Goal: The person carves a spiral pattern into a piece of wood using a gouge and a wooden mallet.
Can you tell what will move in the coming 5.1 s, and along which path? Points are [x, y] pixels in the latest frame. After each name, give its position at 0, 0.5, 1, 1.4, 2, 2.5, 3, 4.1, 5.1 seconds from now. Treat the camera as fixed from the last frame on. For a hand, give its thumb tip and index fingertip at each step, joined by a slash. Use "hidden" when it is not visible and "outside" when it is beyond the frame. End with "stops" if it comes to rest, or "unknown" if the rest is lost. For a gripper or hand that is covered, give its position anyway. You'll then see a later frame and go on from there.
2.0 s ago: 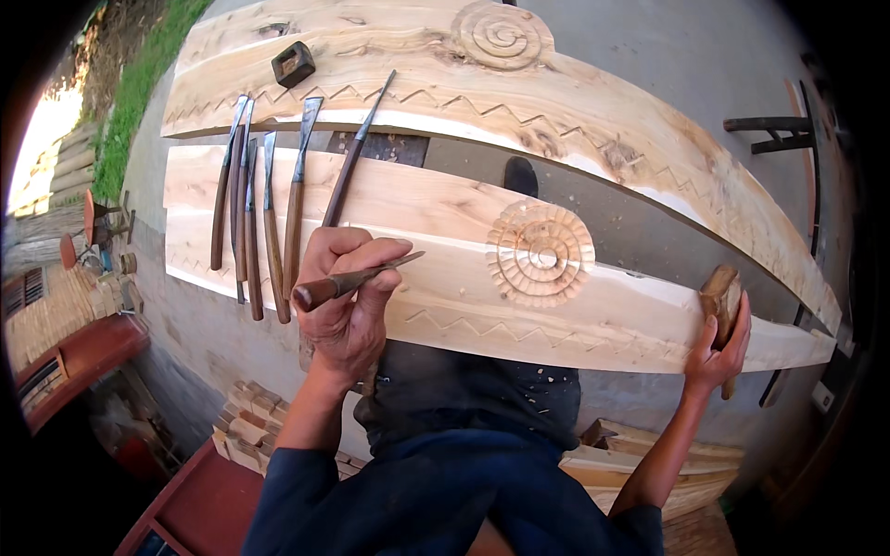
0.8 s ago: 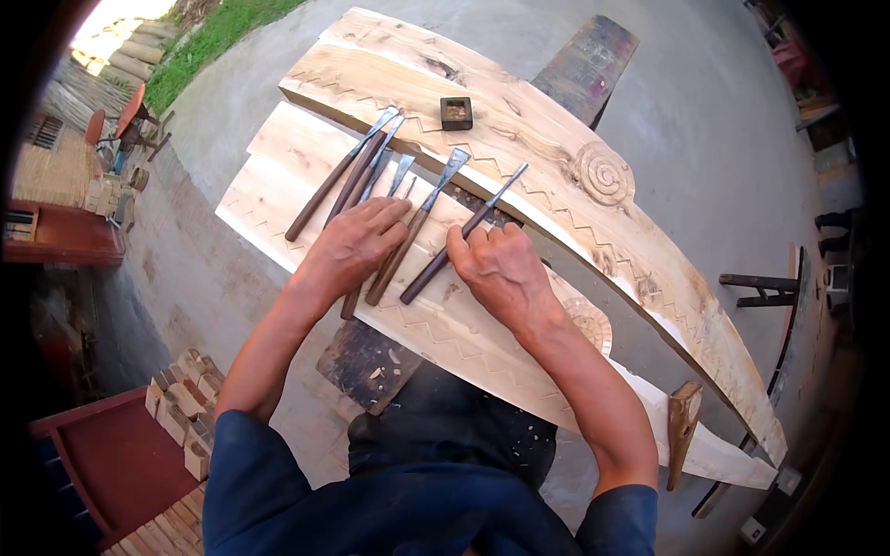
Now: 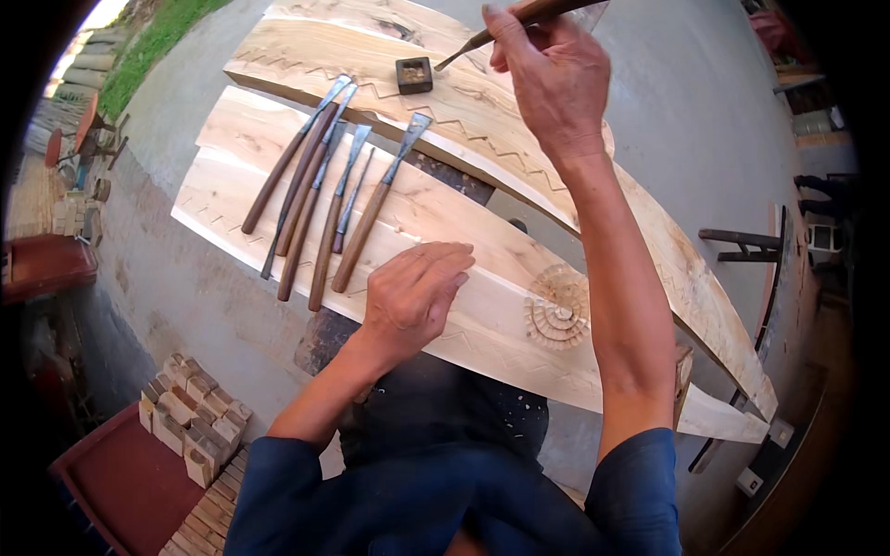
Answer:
long narrow gouge with dark handle: [521, 17] [505, 195] [473, 234] [469, 230] [492, 212] [477, 237] [461, 247] [480, 220] [459, 256]
left hand: [456, 273]/[466, 259] [504, 316]/[467, 234] [485, 318]/[464, 252] [493, 312]/[456, 251] [521, 274]/[490, 233] [512, 296]/[477, 244] [486, 315]/[455, 251] [484, 256]/[443, 211] [486, 293]/[435, 227]
right hand: [495, 16]/[504, 29] [461, 196]/[512, 205] [441, 221]/[454, 186] [434, 221]/[455, 194] [452, 196]/[473, 198] [445, 232]/[456, 228] [433, 254]/[439, 220] [453, 220]/[467, 177] [413, 258]/[430, 225]

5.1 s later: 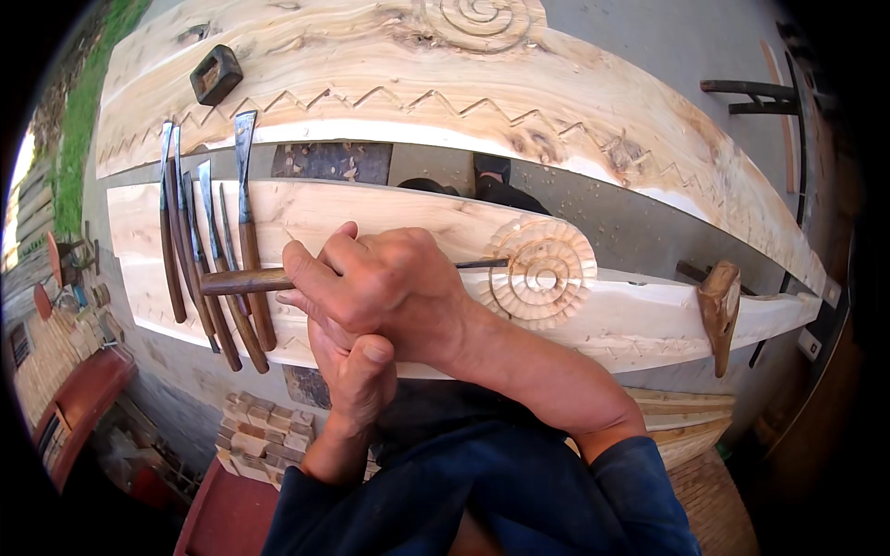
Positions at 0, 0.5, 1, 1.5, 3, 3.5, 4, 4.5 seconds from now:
long narrow gouge with dark handle: [355, 274] [364, 195] [352, 285] [357, 271] [378, 202] [352, 305] [353, 312] [360, 315]
left hand: [373, 349]/[328, 235] [380, 282]/[369, 194] [357, 374]/[350, 271] [380, 355]/[357, 259] [372, 293]/[347, 220] [322, 411]/[330, 290] [377, 395]/[338, 280] [387, 394]/[339, 274]
right hand: [312, 294]/[306, 252] [319, 202]/[349, 199] [331, 295]/[291, 255] [318, 289]/[308, 248] [324, 201]/[340, 193] [331, 315]/[313, 285] [307, 329]/[333, 311] [312, 322]/[323, 298]

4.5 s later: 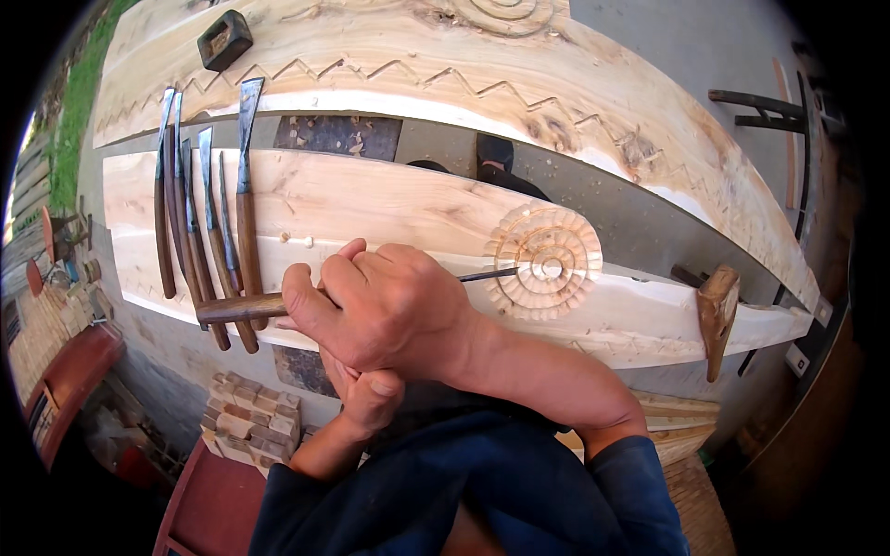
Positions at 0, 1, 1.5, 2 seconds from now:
long narrow gouge with dark handle: [357, 295] [360, 263] [357, 272] [357, 315]
left hand: [385, 379]/[337, 252] [392, 341]/[370, 255] [388, 350]/[347, 248] [378, 390]/[353, 288]
right hand: [307, 300]/[320, 276] [318, 287]/[342, 267] [311, 303]/[320, 263] [313, 346]/[320, 315]

